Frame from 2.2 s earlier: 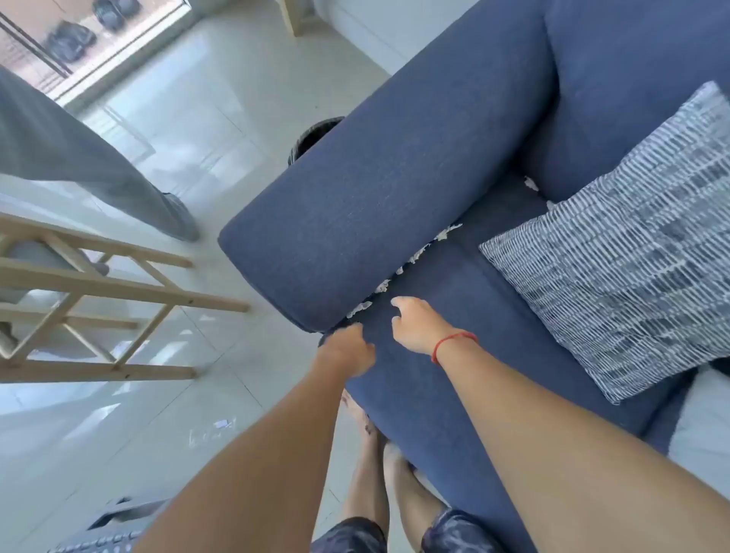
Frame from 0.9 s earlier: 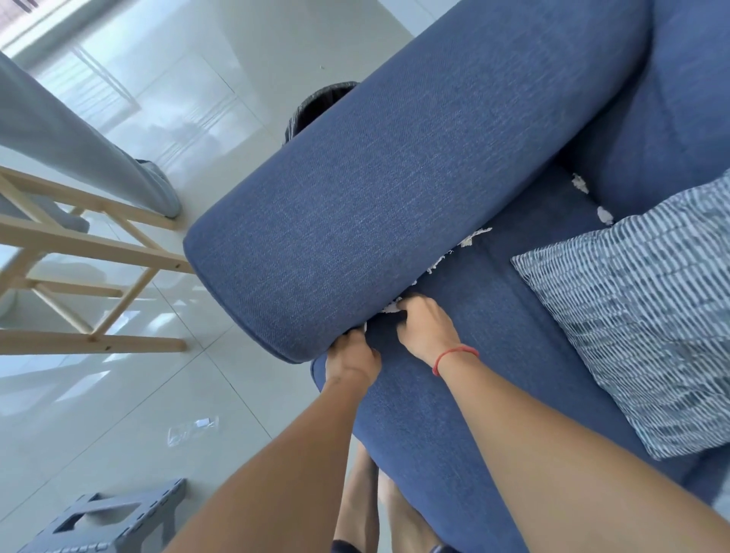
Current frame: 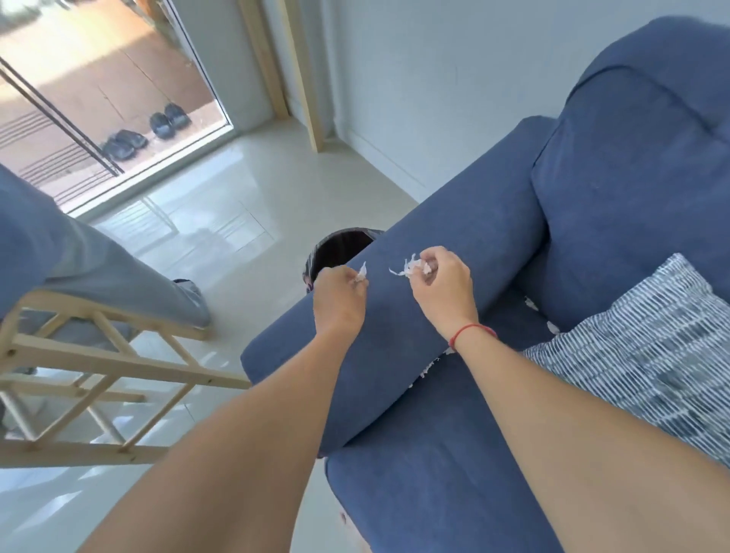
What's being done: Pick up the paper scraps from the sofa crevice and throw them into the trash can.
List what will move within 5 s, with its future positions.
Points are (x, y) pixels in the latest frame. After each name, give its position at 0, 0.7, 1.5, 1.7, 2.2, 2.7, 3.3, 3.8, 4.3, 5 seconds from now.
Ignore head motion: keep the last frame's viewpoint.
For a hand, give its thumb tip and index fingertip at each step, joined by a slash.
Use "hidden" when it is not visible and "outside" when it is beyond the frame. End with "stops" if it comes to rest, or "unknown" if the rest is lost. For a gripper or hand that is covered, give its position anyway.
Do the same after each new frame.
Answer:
small white paper scrap: (362, 273) (340, 225) hidden hidden hidden hidden hidden hidden hidden hidden
ragged white paper scrap: (412, 268) (353, 229) hidden hidden hidden hidden hidden hidden hidden hidden
small white paper scrap: (412, 385) (412, 385) (412, 385) (412, 385) (412, 385) (418, 387) (426, 389) (436, 355) (398, 213) hidden
large white paper scrap: (428, 368) (428, 368) (428, 368) (428, 368) (428, 368) (425, 370) (436, 371) (471, 341) (428, 187) hidden
left hand: (358, 280)/(360, 288) (322, 228)/(323, 224) (461, 298)/(461, 301) (462, 377)/(460, 389) (424, 401)/(414, 375) (421, 396)/(412, 373) (430, 391)/(430, 397) (441, 356)/(444, 351) (402, 208)/(405, 212) (355, 220)/(348, 212)
right hand: (418, 264)/(419, 261) (370, 220)/(368, 216) (494, 302)/(492, 286) (492, 346)/(488, 332) (444, 390)/(425, 373) (436, 383)/(422, 370) (456, 373)/(446, 369) (491, 330)/(487, 331) (443, 160)/(439, 165) (400, 212)/(397, 193)

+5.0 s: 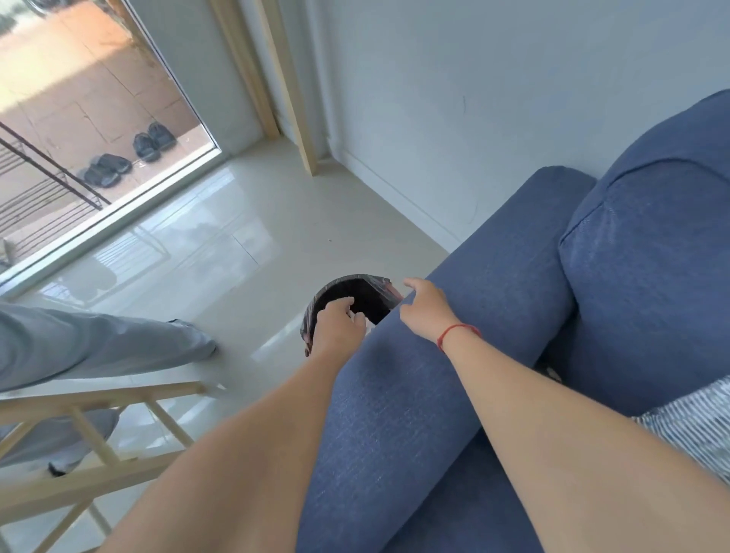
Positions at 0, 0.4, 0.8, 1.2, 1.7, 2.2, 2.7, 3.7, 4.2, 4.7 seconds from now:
long white paper scrap: (471, 422) (471, 422) (471, 422) (471, 422) (471, 422) (471, 422) (466, 421) (544, 353) (362, 288) hidden
tiny white paper scrap: hidden hidden hidden hidden hidden hidden hidden (594, 357) (407, 282) hidden
left hand: (358, 313)/(350, 297) (492, 356)/(480, 333) (515, 465)/(499, 449) (482, 460)/(472, 423) (476, 459)/(466, 438) (484, 450)/(484, 430) (479, 465)/(468, 424) (546, 361)/(544, 366) (361, 287)/(360, 288) (389, 293)/(394, 298)
right hand: (411, 306)/(405, 276) (538, 357)/(542, 323) (556, 430)/(540, 404) (507, 443)/(488, 426) (496, 433)/(486, 425) (509, 428)/(490, 408) (495, 418)/(480, 401) (592, 355)/(584, 366) (414, 279)/(406, 285) (450, 280)/(441, 262)

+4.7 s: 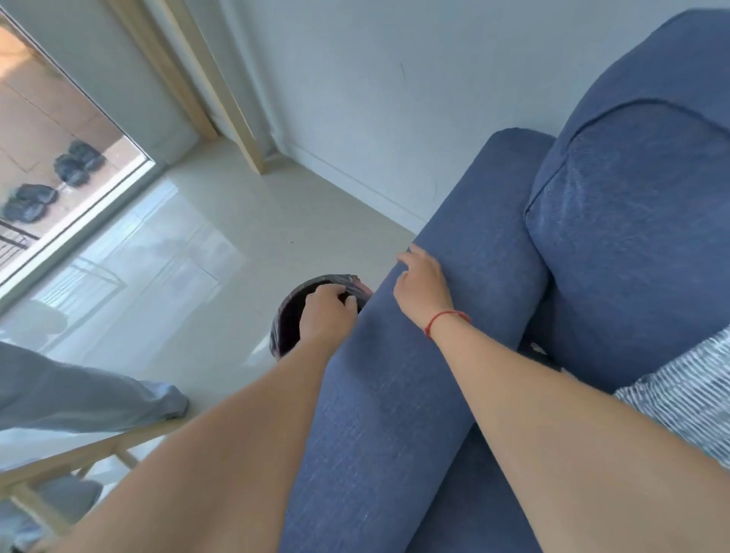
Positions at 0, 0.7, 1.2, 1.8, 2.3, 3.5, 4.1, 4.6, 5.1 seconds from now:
crumpled white paper scrap: hidden hidden hidden hidden hidden (450, 310) (397, 293) (337, 323) hidden
left hand: (349, 298)/(355, 303) (483, 257)/(445, 236) (480, 260)/(446, 237) (478, 261)/(446, 239) (478, 261)/(445, 238) (453, 321)/(450, 306) (389, 298)/(391, 304) (328, 308)/(321, 305) (428, 318)/(401, 302)
right hand: (413, 273)/(401, 254) (526, 350)/(526, 346) (487, 373)/(486, 352) (487, 382)/(483, 356) (504, 365)/(496, 365) (458, 303)/(455, 282) (424, 274)/(422, 265) (399, 292)/(403, 275) (507, 319)/(522, 290)

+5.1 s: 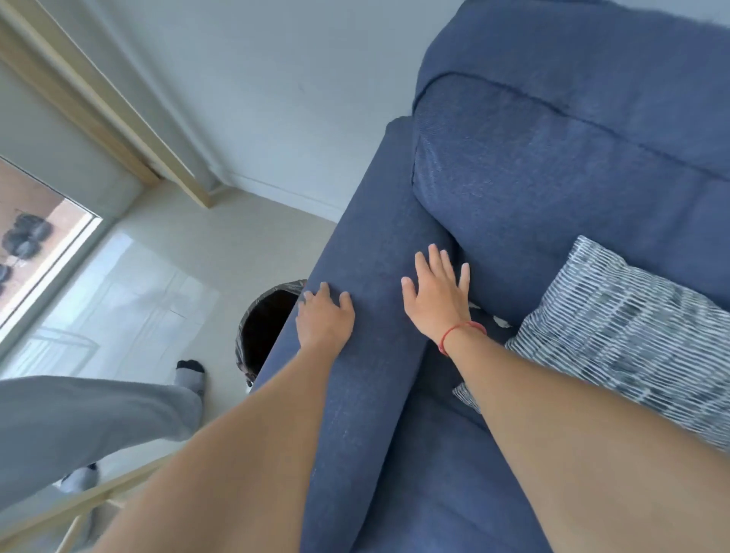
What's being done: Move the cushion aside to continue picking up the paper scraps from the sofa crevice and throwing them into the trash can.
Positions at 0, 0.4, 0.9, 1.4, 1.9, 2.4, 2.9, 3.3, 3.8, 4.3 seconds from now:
striped cushion: (627, 342) (627, 342) (603, 397) (557, 427) (486, 518) stops
torn white paper scrap: (473, 306) (473, 306) (473, 306) (473, 306) (473, 306) (473, 306) (473, 306) (470, 305) (472, 306) (486, 316)
rounded white paper scrap: (501, 323) (501, 323) (501, 323) (501, 323) (501, 323) (501, 323) (501, 323) (504, 323) (501, 328) (521, 314)
left hand: (344, 292)/(324, 285) (556, 296)/(525, 261) (632, 382)/(652, 296) (581, 509)/(562, 451) (589, 487)/(560, 412) (530, 393)/(501, 362) (482, 334)/(487, 308) (477, 327)/(476, 307) (474, 316)/(474, 307) (491, 313)/(482, 300)
right hand: (408, 277)/(420, 251) (610, 293)/(627, 263) (673, 389)/(685, 366) outside/(631, 483) (607, 483)/(605, 441) (546, 398)/(541, 376) (493, 351)/(491, 320) (496, 344)/(496, 321) (503, 343)/(498, 334) (525, 312)/(527, 310)

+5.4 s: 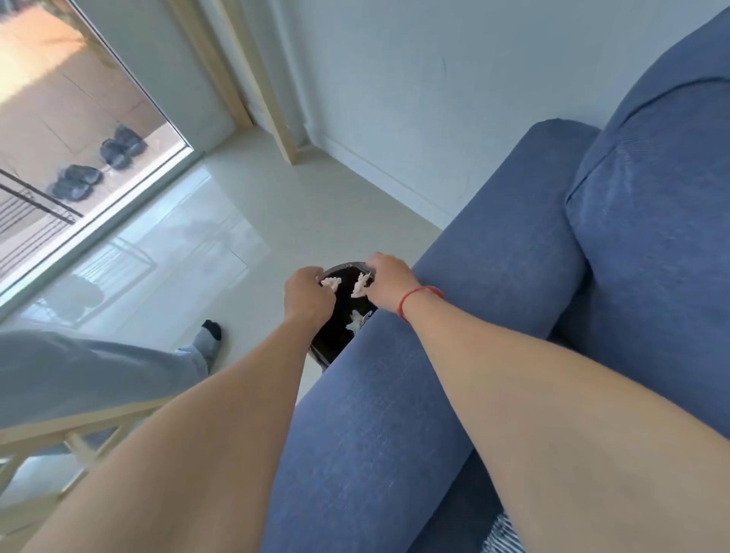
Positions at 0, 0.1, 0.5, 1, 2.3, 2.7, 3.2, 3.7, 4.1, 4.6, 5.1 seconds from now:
torn white paper scrap: (331, 283) (343, 303) hidden hidden hidden hidden hidden hidden hidden hidden hidden
rounded white paper scrap: (362, 285) (355, 312) hidden hidden hidden hidden hidden hidden hidden hidden hidden
small white paper scrap: hidden hidden hidden hidden (632, 400) (645, 421) (544, 267) (337, 262) hidden hidden hidden
small white paper scrap: (664, 419) (664, 419) (664, 419) (664, 419) (666, 420) (696, 448) (585, 285) (381, 253) hidden hidden hidden
left hand: (321, 288)/(335, 285) (328, 289)/(340, 285) (462, 270)/(449, 249) (690, 409)/(667, 373) (636, 430)/(641, 398) (659, 421)/(639, 416) (547, 266)/(542, 283) (332, 266)/(339, 276) (383, 263)/(375, 251) (673, 371)/(658, 370) (727, 479)/(711, 443)
right hand: (375, 286)/(367, 280) (389, 285)/(371, 278) (514, 273)/(508, 243) outside (674, 451)/(656, 417) (693, 443)/(687, 447) (580, 277)/(571, 290) (392, 256)/(379, 256) (458, 261)/(442, 237) outside/(720, 381) outside

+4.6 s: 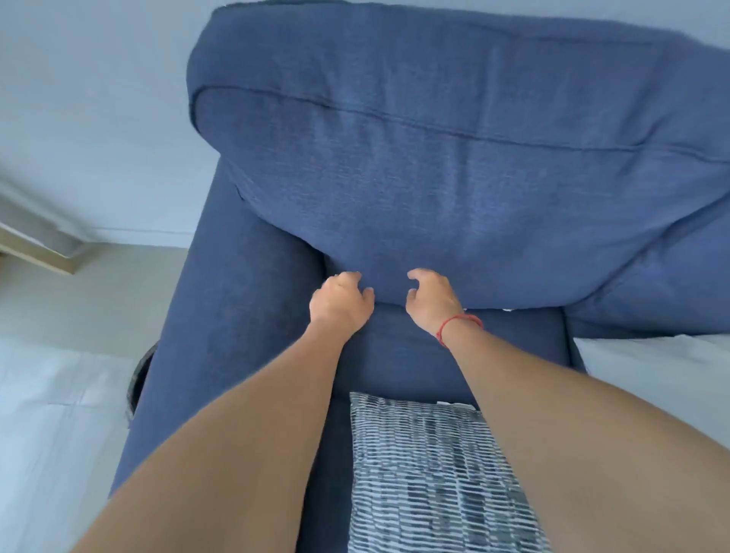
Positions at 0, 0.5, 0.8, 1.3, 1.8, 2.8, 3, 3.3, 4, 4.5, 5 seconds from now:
small white paper scrap: (463, 309) (463, 309) (460, 313) (456, 320) (450, 328) (59, 381) (86, 385) hidden hidden hidden hidden
tiny white paper scrap: hidden hidden hidden hidden (489, 325) (112, 330) (113, 380) hidden hidden hidden hidden
left hand: (368, 287)/(363, 291) (472, 328)/(461, 308) (468, 337)/(467, 306) (468, 339)/(458, 307) (447, 329)/(444, 325) (54, 380)/(65, 375) (67, 388)/(74, 378) (132, 320)/(125, 309) (453, 313)/(441, 304) (504, 329)/(495, 308) (506, 330)/(500, 305)
right hand: (416, 291)/(410, 272) (510, 336)/(498, 319) (481, 339)/(473, 306) (485, 333)/(480, 303) (494, 327)/(489, 326) (112, 328)/(107, 326) (139, 341)/(116, 331) (192, 289)/(177, 269) (494, 305)/(490, 290) (522, 327)/(527, 305) (521, 324)/(524, 309)

